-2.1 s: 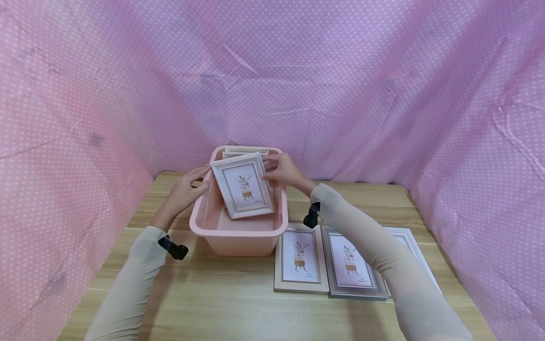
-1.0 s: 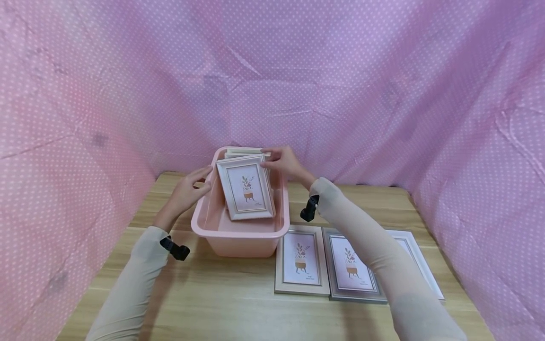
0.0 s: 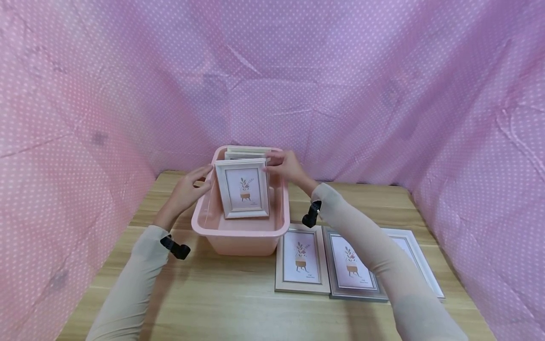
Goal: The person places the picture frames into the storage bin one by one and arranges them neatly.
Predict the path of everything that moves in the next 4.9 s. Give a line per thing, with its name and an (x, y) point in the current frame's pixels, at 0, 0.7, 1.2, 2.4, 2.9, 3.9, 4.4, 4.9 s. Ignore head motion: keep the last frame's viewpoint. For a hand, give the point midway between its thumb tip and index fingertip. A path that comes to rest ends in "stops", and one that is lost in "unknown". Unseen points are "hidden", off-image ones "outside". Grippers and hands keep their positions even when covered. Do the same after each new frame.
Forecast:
right hand: (261, 163) (265, 164) (264, 168) (265, 165) (266, 164) (278, 165) (290, 178) (303, 196)

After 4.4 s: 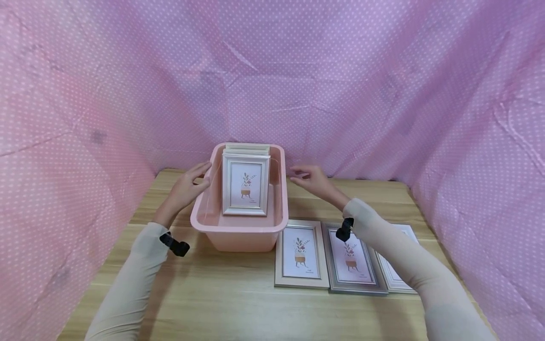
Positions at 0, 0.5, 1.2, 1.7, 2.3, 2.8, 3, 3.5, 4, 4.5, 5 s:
light wooden picture frame: (300, 253) (300, 253) (300, 253) (300, 253) (301, 254) (300, 250) (300, 246) (301, 239) (302, 238) (302, 237) (303, 230)
right hand: (289, 174) (302, 192) (306, 220) (307, 228) (306, 229) (305, 226) (304, 221) (306, 211) (310, 210) (313, 208) (317, 201)

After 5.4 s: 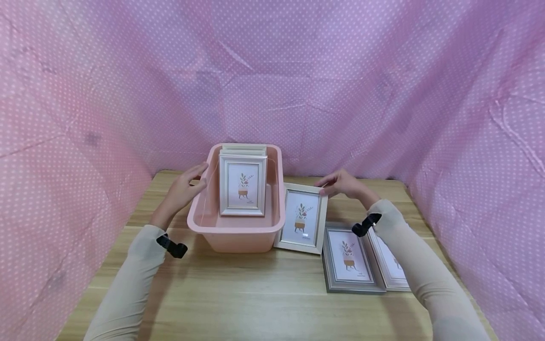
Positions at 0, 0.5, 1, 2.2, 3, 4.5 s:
light wooden picture frame: (301, 219) (301, 211) (304, 207) (317, 187) (315, 170) (297, 156)
right hand: (317, 190) (317, 183) (320, 178) (335, 154) (334, 134) (320, 116)

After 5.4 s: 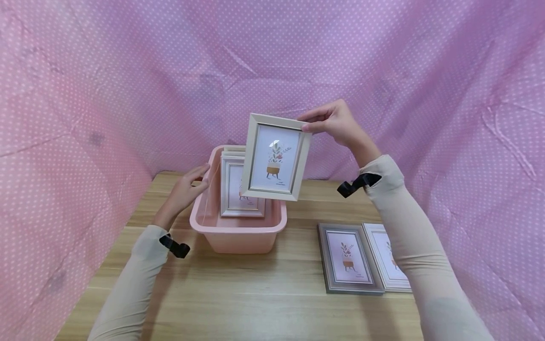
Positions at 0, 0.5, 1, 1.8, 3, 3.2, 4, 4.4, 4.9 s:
light wooden picture frame: (275, 158) (262, 157) (255, 161) (255, 168) (255, 185) (255, 188) (254, 193) stops
right hand: (299, 123) (286, 123) (279, 128) (275, 138) (270, 158) (269, 161) (268, 168) stops

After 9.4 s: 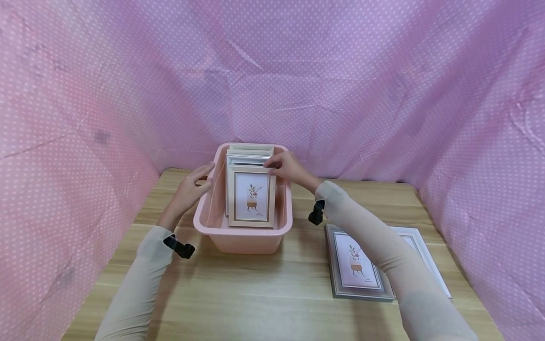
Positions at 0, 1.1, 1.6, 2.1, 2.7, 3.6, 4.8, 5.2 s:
right hand: (264, 169) (264, 171) (276, 170) (295, 178) (319, 197) (349, 224) (358, 234) (357, 233)

